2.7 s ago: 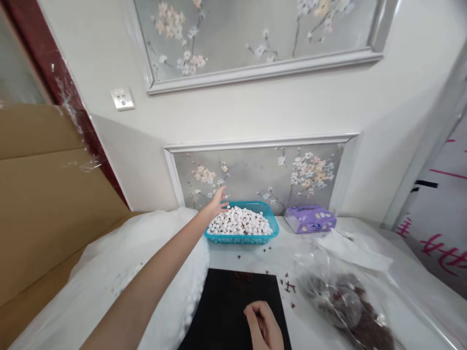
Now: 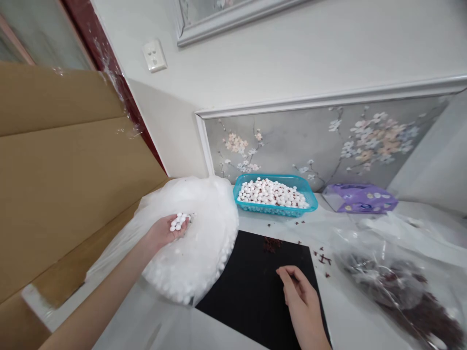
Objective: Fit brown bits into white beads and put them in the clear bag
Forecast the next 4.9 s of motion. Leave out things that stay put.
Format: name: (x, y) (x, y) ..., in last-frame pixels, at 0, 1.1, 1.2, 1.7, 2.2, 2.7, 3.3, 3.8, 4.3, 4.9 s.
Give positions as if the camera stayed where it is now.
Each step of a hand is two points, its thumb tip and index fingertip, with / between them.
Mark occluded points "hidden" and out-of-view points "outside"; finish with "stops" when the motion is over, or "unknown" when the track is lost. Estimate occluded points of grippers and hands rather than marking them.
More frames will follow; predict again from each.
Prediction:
handful of white beads: (179, 222) (198, 206) (196, 207) (188, 216) (193, 197) (258, 260) (279, 269) (273, 267) (270, 271) (270, 271)
left hand: (180, 218)/(184, 213) (199, 201)/(204, 196) (196, 203)/(201, 197) (189, 213)/(193, 206) (195, 196)/(201, 189) (260, 248)/(263, 248) (277, 261)/(282, 257) (264, 245)/(271, 249) (261, 255)/(265, 242) (268, 266)/(263, 238)
right hand: (280, 267)/(280, 277) (280, 265)/(280, 277) (280, 265)/(280, 277) (281, 267)/(281, 278) (281, 265)/(282, 277) (283, 265)/(282, 271) (282, 270)/(276, 261) (292, 263)/(283, 251) (284, 258)/(277, 254) (286, 251)/(282, 244)

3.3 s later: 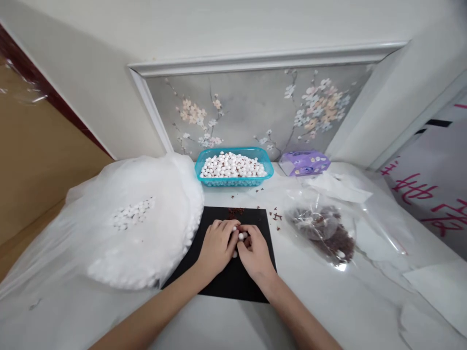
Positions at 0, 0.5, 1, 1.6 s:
handful of white beads: (239, 238) (233, 238) (229, 243) (231, 242)
left hand: (237, 232)/(241, 227) (224, 220)/(231, 222) (221, 230)/(224, 217) (229, 238)/(225, 214)
right hand: (241, 239)/(236, 232) (249, 231)/(241, 222) (242, 228)/(237, 226) (245, 221)/(241, 215)

